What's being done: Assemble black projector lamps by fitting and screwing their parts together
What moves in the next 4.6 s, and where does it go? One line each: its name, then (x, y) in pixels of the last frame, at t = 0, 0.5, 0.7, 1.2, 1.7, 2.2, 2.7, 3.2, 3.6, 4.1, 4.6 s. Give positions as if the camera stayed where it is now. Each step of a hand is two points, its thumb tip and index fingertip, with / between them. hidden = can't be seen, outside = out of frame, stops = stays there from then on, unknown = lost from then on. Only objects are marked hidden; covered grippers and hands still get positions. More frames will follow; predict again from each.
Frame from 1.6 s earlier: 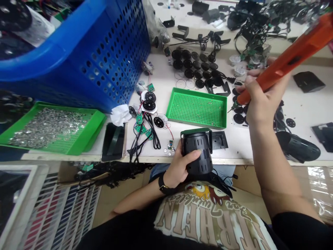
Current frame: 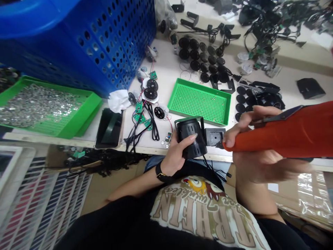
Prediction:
black projector lamp housing: (191, 138) (193, 138) (194, 137) (195, 136) (192, 134) (197, 135) (199, 134) (201, 139) (202, 143) (197, 143) (199, 145)
orange electric screwdriver: (291, 133) (288, 149) (285, 145) (316, 105) (289, 121) (280, 140) (263, 155) (277, 144) (269, 134) (296, 133) (304, 129)
left hand: (196, 135)/(188, 128) (198, 136)/(188, 130) (201, 135)/(190, 129) (202, 132)/(194, 125) (200, 130)/(189, 124) (205, 131)/(194, 125) (207, 132)/(193, 126) (210, 139)/(196, 130) (214, 144)/(199, 134) (205, 141)/(194, 132) (209, 145)/(191, 133)
right hand: (285, 159)/(251, 114) (257, 144)/(251, 135) (243, 139)/(241, 140) (284, 140)/(253, 121) (246, 133)/(244, 106) (261, 138)/(249, 119) (243, 161)/(230, 143) (308, 154)/(269, 119) (246, 135)/(232, 129) (326, 129)/(296, 106) (265, 127)/(252, 126)

